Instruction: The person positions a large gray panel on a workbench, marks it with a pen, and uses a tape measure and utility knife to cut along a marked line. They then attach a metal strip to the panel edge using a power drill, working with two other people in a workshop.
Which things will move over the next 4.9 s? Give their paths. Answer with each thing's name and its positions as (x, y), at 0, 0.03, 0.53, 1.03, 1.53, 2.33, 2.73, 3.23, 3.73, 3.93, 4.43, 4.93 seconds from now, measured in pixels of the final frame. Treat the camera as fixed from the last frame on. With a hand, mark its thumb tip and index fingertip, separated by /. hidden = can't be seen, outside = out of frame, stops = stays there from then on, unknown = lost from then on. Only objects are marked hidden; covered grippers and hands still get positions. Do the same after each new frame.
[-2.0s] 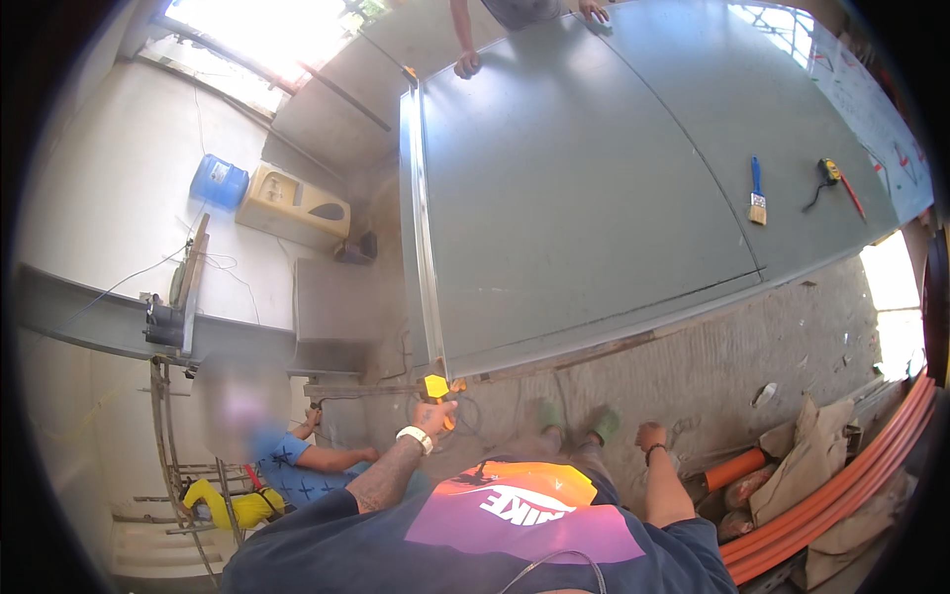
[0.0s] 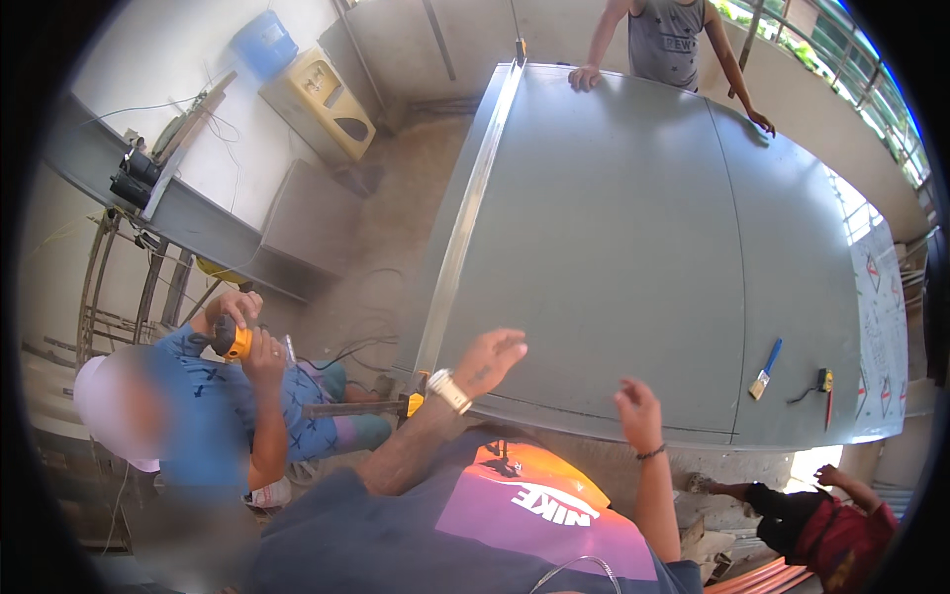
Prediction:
left hand: (522, 349)/(521, 335) (525, 328)/(524, 314) (460, 174)/(467, 150) (459, 195)/(476, 157) (460, 192)/(477, 156) (461, 194)/(494, 145) stops
right hand: (620, 396)/(624, 383) (634, 379)/(638, 366) (700, 301)/(708, 284) (695, 265)/(709, 255) (694, 269)/(707, 257) (694, 270)/(706, 255) (692, 272)/(706, 256) (702, 264)/(715, 245) stops

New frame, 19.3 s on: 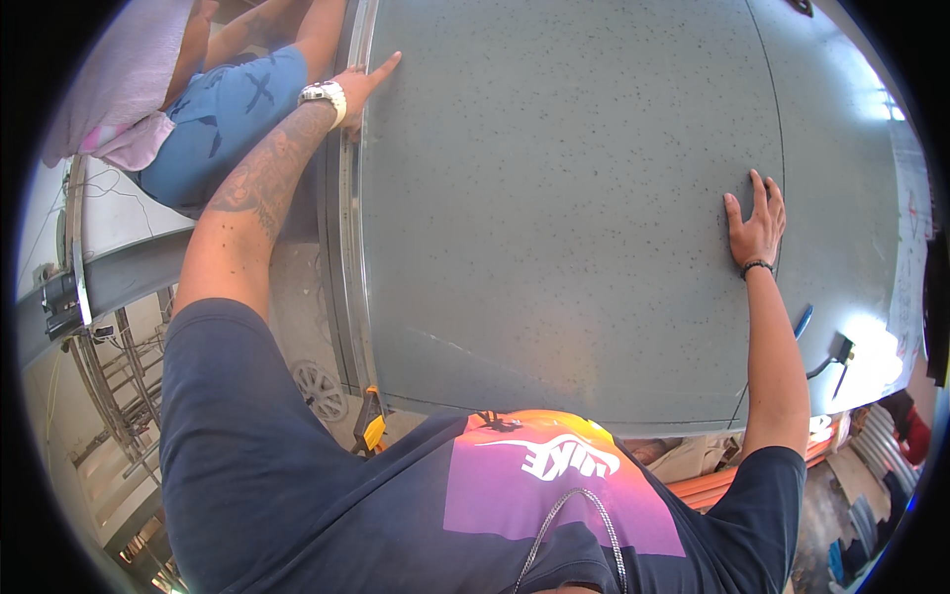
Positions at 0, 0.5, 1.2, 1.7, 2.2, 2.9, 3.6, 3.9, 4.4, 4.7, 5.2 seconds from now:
left hand: (348, 124)/(398, 53) (345, 130)/(394, 54) (347, 133)/(394, 55) (349, 129)/(397, 56) (350, 129)/(398, 55) (349, 127)/(397, 57) (349, 133)/(399, 57) (347, 138)/(396, 58) (342, 156)/(361, 112) (529, 247)/(528, 195) (543, 458)/(546, 425)

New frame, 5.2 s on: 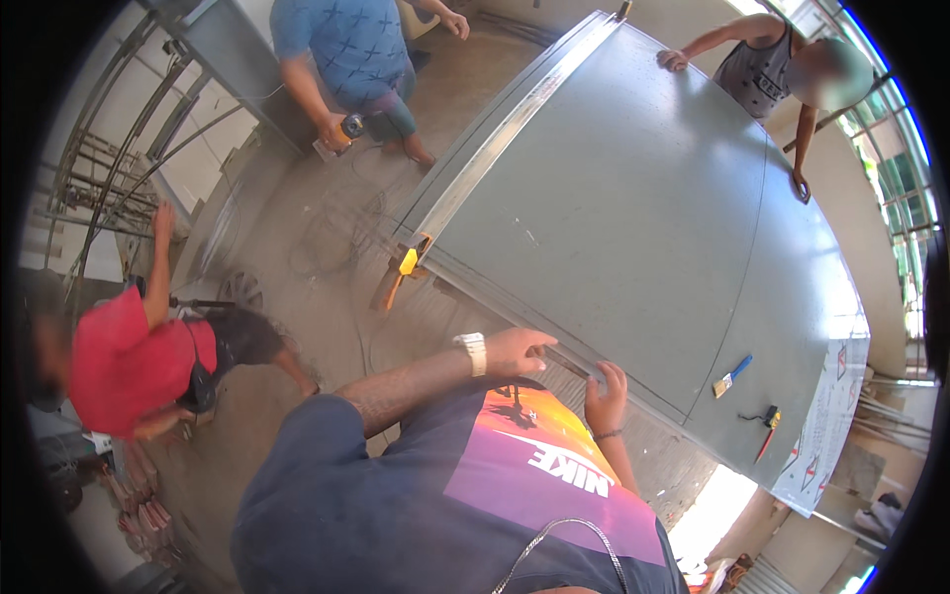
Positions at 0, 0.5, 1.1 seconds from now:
left hand: (542, 368)/(553, 341) (403, 296)/(378, 268) (409, 263)/(406, 255)
right hand: (593, 381)/(600, 367) (569, 427)/(571, 416) (550, 498)/(552, 499)

